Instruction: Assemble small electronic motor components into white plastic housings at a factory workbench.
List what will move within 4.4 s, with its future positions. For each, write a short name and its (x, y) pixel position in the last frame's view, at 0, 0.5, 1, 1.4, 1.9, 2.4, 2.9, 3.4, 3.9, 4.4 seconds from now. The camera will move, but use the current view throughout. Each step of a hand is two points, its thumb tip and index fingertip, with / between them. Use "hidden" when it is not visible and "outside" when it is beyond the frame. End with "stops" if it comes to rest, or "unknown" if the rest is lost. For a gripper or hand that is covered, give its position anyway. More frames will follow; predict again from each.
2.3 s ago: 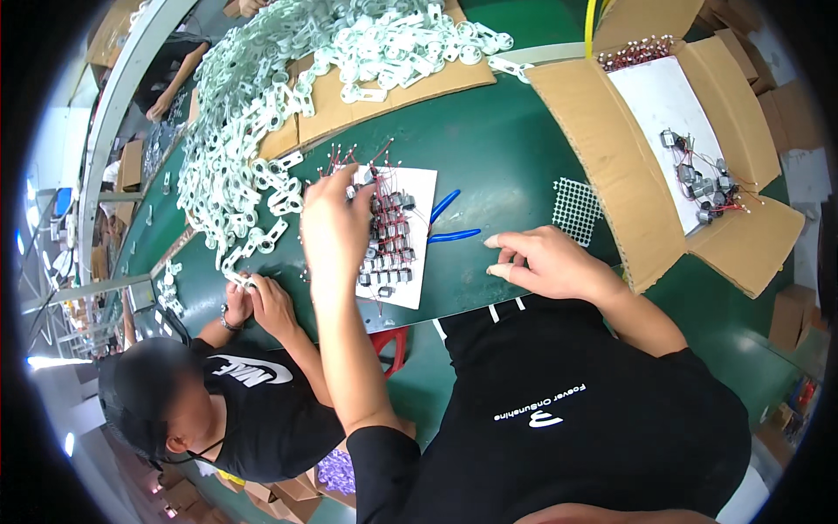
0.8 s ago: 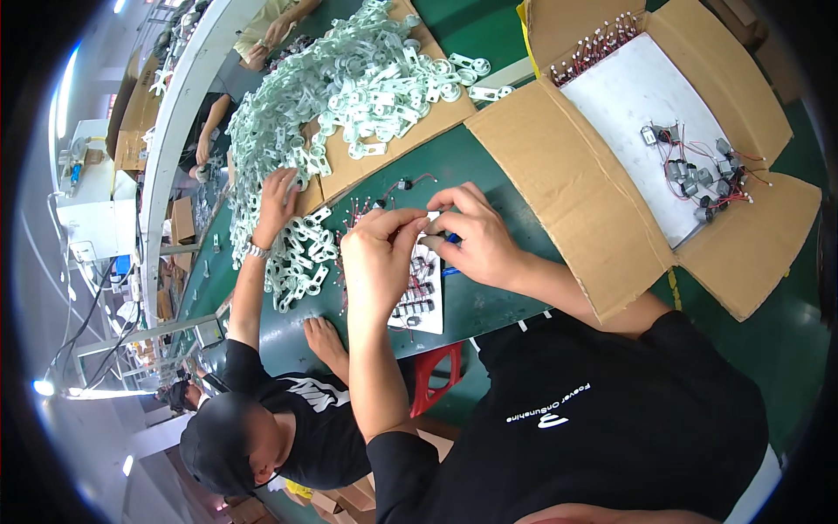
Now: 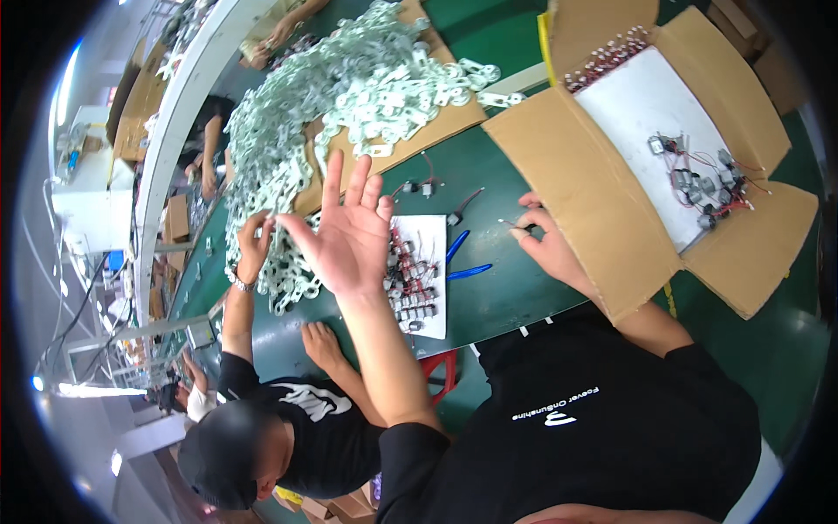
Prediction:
small motor with red and black wires: (532, 231) (536, 235) hidden hidden hidden hidden hidden hidden (578, 228) (571, 238)
white plastic housing: hidden hidden hidden hidden hidden hidden hidden (330, 132) (382, 192) (454, 276)
left hand: (276, 216)/(338, 150) (271, 288)/(336, 184) (160, 309)/(169, 140) (364, 222)/(389, 195) (504, 256)/(499, 249) (468, 151)/(425, 140) (371, 81)/(336, 92) (300, 106)/(291, 111) (507, 233)/(503, 203) (493, 259)/(440, 244)
right hand: (522, 236)/(529, 230) (523, 236)/(530, 231) (529, 241)/(536, 234) (534, 242)/(538, 236) (521, 260)/(521, 250) (537, 240)/(536, 234) (555, 258)/(555, 257) (555, 252)/(559, 250) (557, 229)/(561, 228) (555, 242)/(559, 241)

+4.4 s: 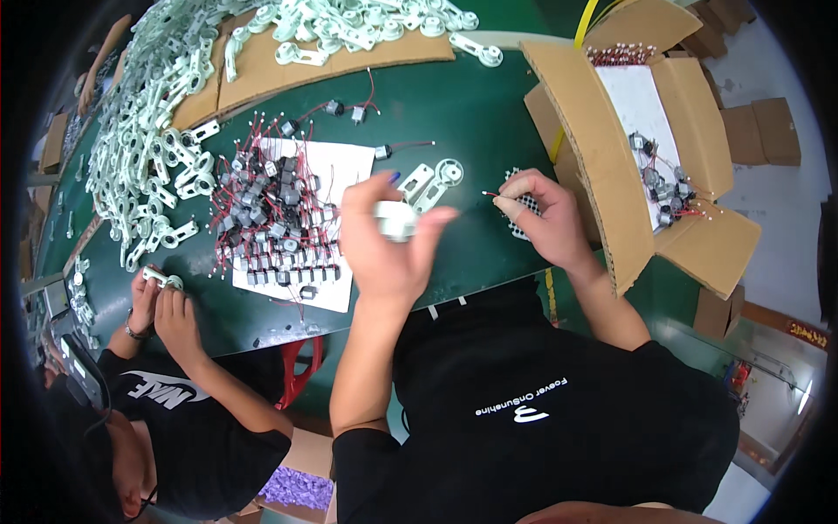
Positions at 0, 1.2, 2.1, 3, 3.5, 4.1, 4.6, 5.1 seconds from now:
small motor with red and black wires: (524, 203) hidden hidden hidden hidden hidden (437, 263) (432, 281)
white plastic housing: (395, 220) (426, 314) (426, 299) (421, 285) (423, 290) (428, 270) (425, 289) (413, 309)
left hand: (449, 205)/(389, 171) (422, 238)/(444, 254) (421, 307)/(412, 270) (431, 294)/(414, 271) (432, 297)/(422, 276) (427, 280)/(429, 246) (435, 302)/(432, 272) (420, 323)/(421, 298)
right hand: (502, 205)/(509, 204) (455, 293)/(461, 284) (441, 292)/(445, 285) (453, 279)/(456, 272) (448, 280)/(447, 274) (443, 269)/(449, 261) (452, 278)/(442, 255) (445, 296)/(425, 270)

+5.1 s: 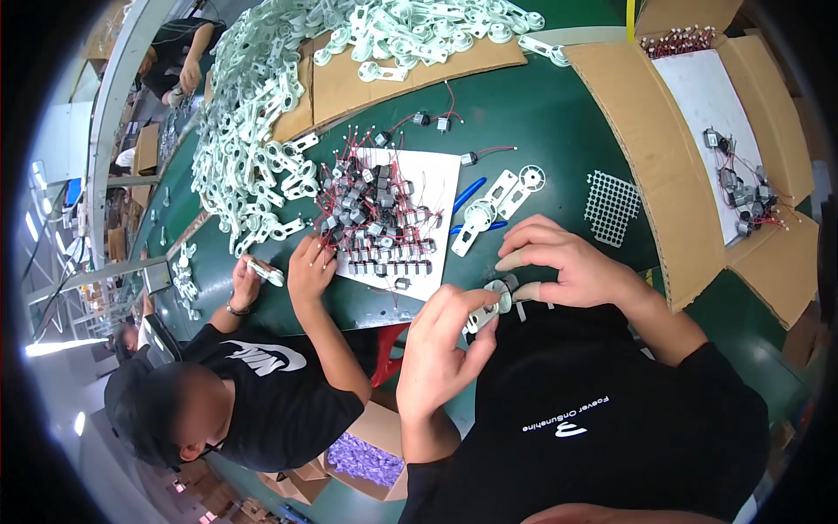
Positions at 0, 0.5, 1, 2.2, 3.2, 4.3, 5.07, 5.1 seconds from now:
small motor with red and black wires: (509, 282) (523, 284) (505, 266) hidden (522, 279) (521, 259) (517, 271) (517, 271)
white plastic housing: (487, 307) (483, 308) (471, 301) (522, 355) (490, 294) (498, 274) (493, 282) (493, 282)
left hand: (493, 320)/(493, 298) (487, 323)/(484, 302) (472, 313)/(466, 295) (504, 405)/(534, 379) (486, 309)/(490, 286) (498, 293)/(474, 282) (491, 300)/(472, 288) (490, 301)/(473, 290)
right hand: (524, 296)/(506, 271) (520, 306)/(512, 280) (515, 256)/(521, 242) (540, 349)/(530, 361) (529, 293)/(531, 268) (514, 265)/(496, 244) (512, 271)/(496, 263) (512, 273)/(496, 263)

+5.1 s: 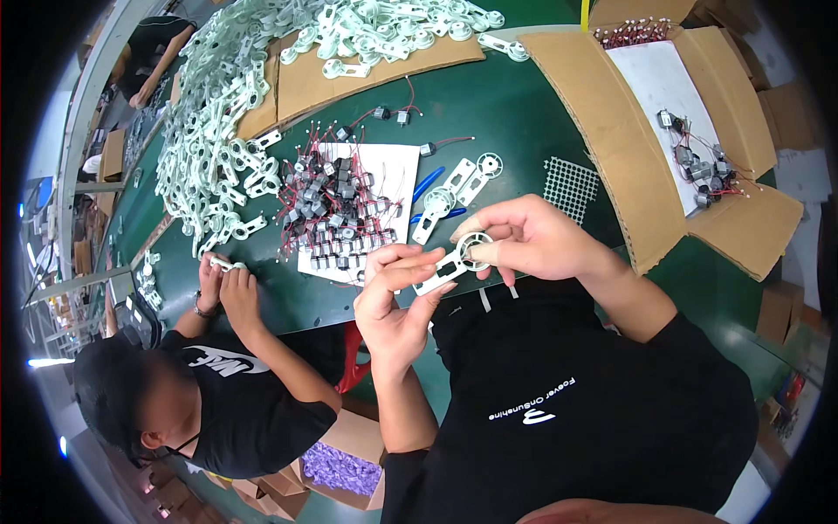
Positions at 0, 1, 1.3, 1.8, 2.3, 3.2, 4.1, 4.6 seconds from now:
small motor with red and black wires: (427, 149) (427, 149) (429, 171) (432, 211) (436, 255) hidden (545, 195) hidden
white plastic housing: (433, 215) (433, 215) (433, 215) (433, 215) (433, 215) (433, 215) (462, 231) (476, 239)
left hand: (452, 282)/(433, 271) (374, 187)/(354, 158) (453, 137)/(455, 124) (443, 132)/(438, 127) (425, 221)/(420, 223) (497, 244)/(489, 241) (443, 218)/(427, 206) (480, 257)/(472, 231)
right hand: (472, 252)/(455, 245) (487, 259)/(495, 245) (492, 280)/(496, 262) (500, 271)/(505, 256) (466, 247)/(468, 212) (511, 237)/(510, 230) (524, 198)/(525, 196) (517, 227)/(512, 224)

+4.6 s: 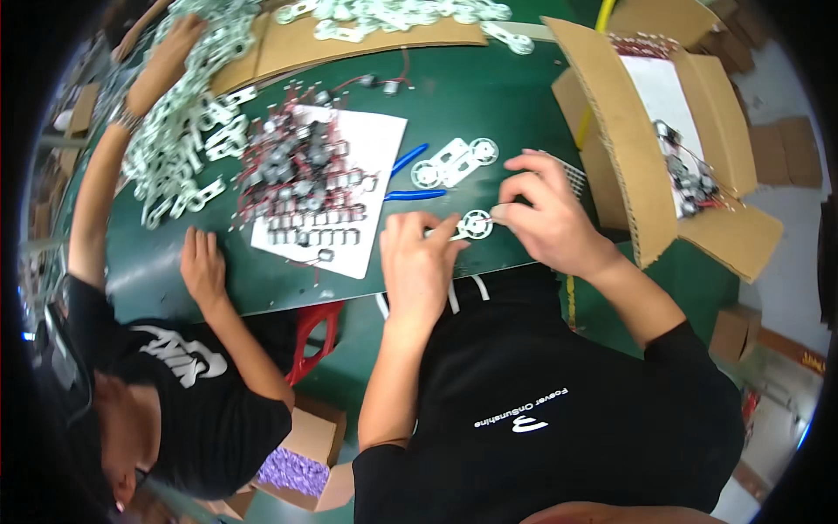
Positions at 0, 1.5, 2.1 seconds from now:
right hand: (508, 219)/(505, 215) (497, 227)/(502, 223) (493, 230)/(496, 220)

